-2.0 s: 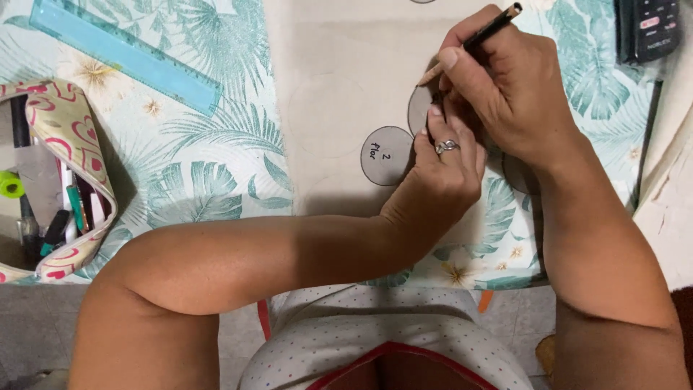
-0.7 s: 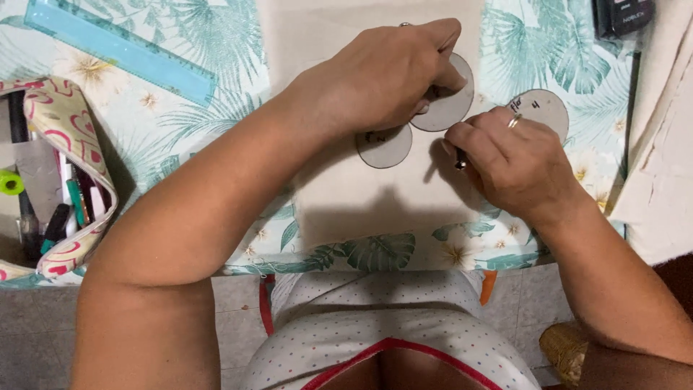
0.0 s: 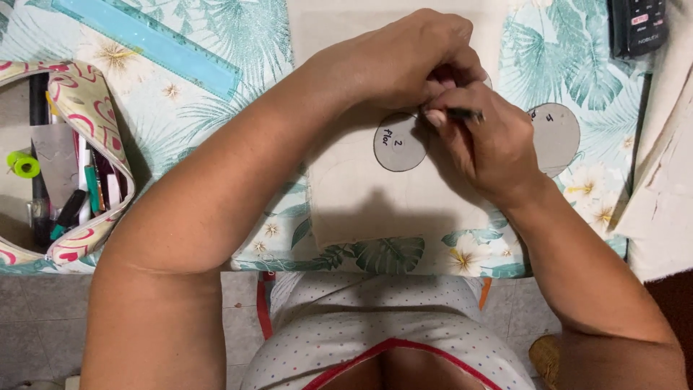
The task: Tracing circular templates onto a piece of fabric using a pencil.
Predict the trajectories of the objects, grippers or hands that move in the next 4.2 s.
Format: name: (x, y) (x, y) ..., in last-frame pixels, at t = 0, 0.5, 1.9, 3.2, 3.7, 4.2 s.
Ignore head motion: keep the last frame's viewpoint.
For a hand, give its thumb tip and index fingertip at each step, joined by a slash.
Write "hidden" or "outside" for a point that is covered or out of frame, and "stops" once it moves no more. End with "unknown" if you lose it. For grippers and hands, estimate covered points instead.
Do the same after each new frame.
pink and black pencil: (457, 113) (549, 68) (530, 56) (445, 85) (518, 65) (435, 100)
gray circle template marked 3 flor: (460, 87) (455, 96) (480, 70) stops
left hand: (454, 96)/(476, 86) (399, 16)/(398, 15) (381, 167)/(402, 99) (385, 144)/(396, 145) (395, 152)/(389, 156) (403, 180)/(409, 149)
right hand: (437, 113)/(440, 103) (499, 74)/(522, 33) (466, 103)/(497, 50) (411, 169)/(420, 102) (487, 75)/(483, 50) (432, 106)/(413, 99)

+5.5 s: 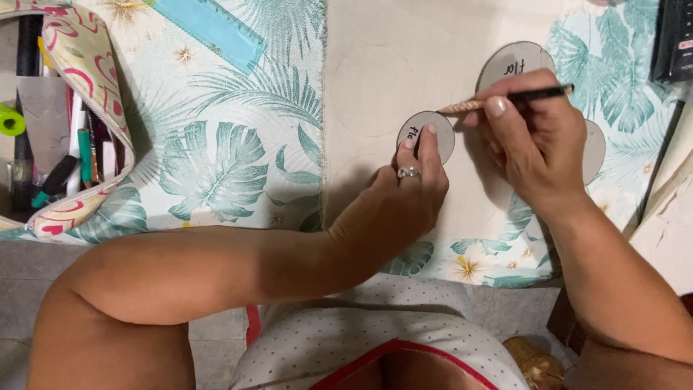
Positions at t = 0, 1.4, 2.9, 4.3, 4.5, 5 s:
pink and black pencil: (505, 99) (413, 168) (522, 91) (518, 36) (520, 35) (525, 26)
gray circle template marked 2 flor: (426, 139) (421, 138) (446, 128) (458, 27) (459, 26) (465, 21)
left hand: (399, 160)/(429, 146) (420, 135)/(397, 143) (417, 84)/(432, 86) (412, 67)/(437, 8) (418, 45)/(442, 4) (434, 35)/outside
right hand: (496, 102)/(485, 97) (396, 171)/(406, 162) (425, 156)/(483, 88) (485, 37)/(482, 29) (481, 43)/(485, 28) (485, 36)/(491, 25)

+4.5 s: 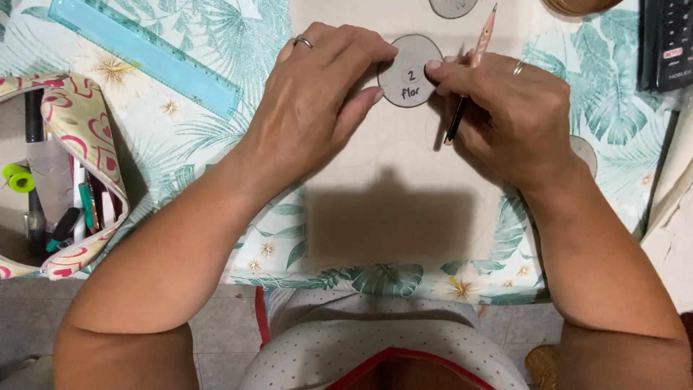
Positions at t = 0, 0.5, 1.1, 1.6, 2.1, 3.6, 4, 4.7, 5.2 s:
pink and black pencil: (471, 74) (476, 65) (478, 73) (485, 42) (500, 45) (467, 86) (480, 80) (489, 80) (546, 64)
smallest gray circle template marked 1: (453, 5) (453, 5) (453, 5) (454, 25) (447, 49) (409, 120) stops
gray circle template marked 2 flor: (410, 70) (412, 66) (408, 85) (411, 82) (414, 70) (413, 57) stops
gray circle template marked 3 flor: (480, 140) (480, 140) (480, 140) (480, 140) (480, 140) (480, 140) (480, 140) (480, 140) (498, 136)
left hand: (374, 89)/(388, 55) (387, 81)/(393, 47) (388, 104)/(405, 57) (388, 98)/(402, 61) (383, 87)/(398, 53) (384, 79)/(387, 32) (385, 78)/(390, 36) (384, 76)/(391, 34) (396, 187)/(424, 190)
right hand: (438, 80)/(435, 71) (441, 74)/(441, 67) (426, 105)/(443, 81) (451, 52)/(482, 17) (456, 68)/(486, 24) (444, 124)/(434, 103) (456, 78)/(469, 58) (472, 68)/(472, 46) (491, 132)/(523, 78)

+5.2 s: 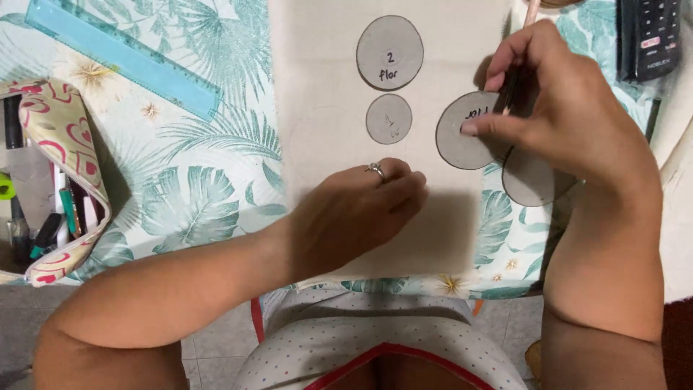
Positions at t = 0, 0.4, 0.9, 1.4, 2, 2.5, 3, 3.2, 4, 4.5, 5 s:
pink and black pencil: (519, 56) (542, 18) (528, 17) (501, 45) (495, 53) (493, 53) (423, 53) (347, 36) (355, 26) (605, 99) (640, 23)
gray circle template marked 2 flor: (390, 52) (390, 52) (390, 52) (390, 52) (396, 34) (384, 20) (372, 7) stops
gray circle template marked 3 flor: (473, 130) (470, 59) (465, 57) (457, 56) (461, 60) (452, 58) (361, 63) (295, 56) (299, 54) (322, 49) (311, 52)
gray circle template marked 4 flor: (538, 173) (538, 173) (538, 173) (538, 173) (538, 173) (538, 173) (538, 173) (538, 173) (546, 168) (549, 165) (537, 66)
left hand: (375, 184)/(403, 186) (369, 187)/(400, 191) (372, 183)/(399, 198) (394, 161)/(411, 164) (379, 67)/(396, 10) unknown
right hand: (469, 126)/(497, 72) (482, 3)/outside (483, 1)/(507, 3) (449, 111)/(488, 34) (450, 107)/(473, 25) (445, 107)/(478, 35) (365, 113)/(389, 32) (317, 110)/(326, 40) (325, 87)/(338, 9) (546, 191)/(571, 118) (562, 48)/outside

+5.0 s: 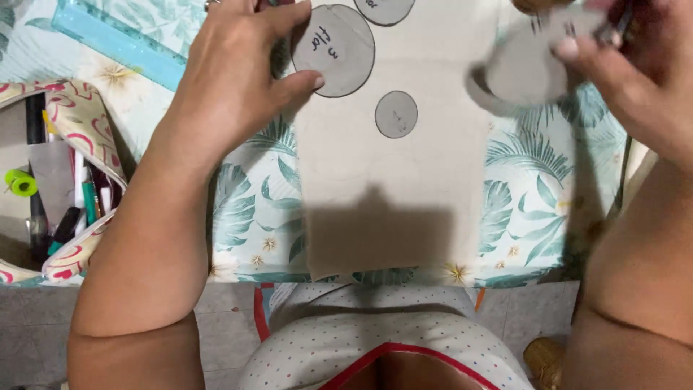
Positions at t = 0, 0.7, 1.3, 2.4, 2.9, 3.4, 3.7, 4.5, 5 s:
pink and black pencil: (623, 22) (565, 14) (517, 7) (485, 29) (498, 28) (482, 34) (484, 35) (410, 58) (412, 58)
gray circle template marked 4 flor: (538, 58) (447, 47) (450, 49) (459, 53) (457, 55) (453, 55) (453, 56) (451, 30) (451, 30)
left hand: (317, 81)/(307, 27) (317, 81)/(323, 22) (298, 98)/(297, 23) (305, 46)/(285, 36) (303, 45)/(281, 34) (301, 49)/(286, 31) (299, 52)/(287, 37) (294, 53)/(301, 35) (294, 53)/(304, 34)
right hand: (556, 46)/(588, 2) (452, 41)/(469, 6) (480, 52)/(507, 2) (470, 102)/(460, 32) (478, 94)/(477, 24) (463, 104)/(451, 28) (466, 103)/(452, 24) (411, 132)/(397, 89) (412, 139)/(400, 87)

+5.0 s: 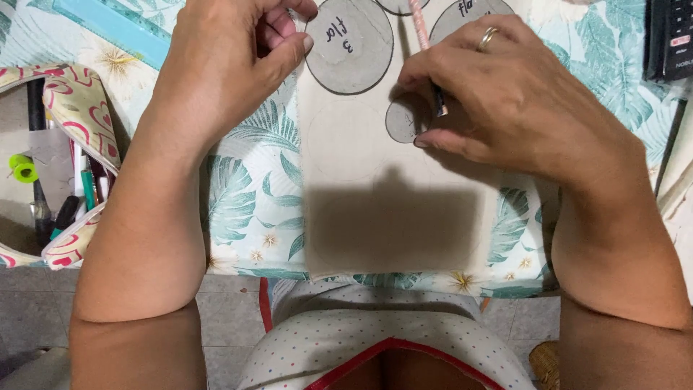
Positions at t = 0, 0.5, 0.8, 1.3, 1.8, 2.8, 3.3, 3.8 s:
pink and black pencil: (427, 52) (503, 23) (495, 28) (497, 33) (499, 39) (492, 39) stops
gray circle template marked 4 flor: (472, 19) (474, 51) (470, 53) (468, 56) (469, 61) (462, 57) stops
left hand: (297, 41)/(309, 21) (299, 44)/(311, 21) (298, 42)/(310, 25) (306, 37)/(281, 39) (340, 88)/(338, 41) (343, 99)/(360, 69) (333, 99)/(327, 32) (339, 97)/(362, 49)
right hand: (422, 141)/(410, 83) (469, 104)/(482, 18) (470, 106)/(470, 19) (467, 105)/(469, 28) (464, 102)/(489, 45) (462, 103)/(472, 39) (462, 104)/(464, 35) (460, 105)/(464, 32)

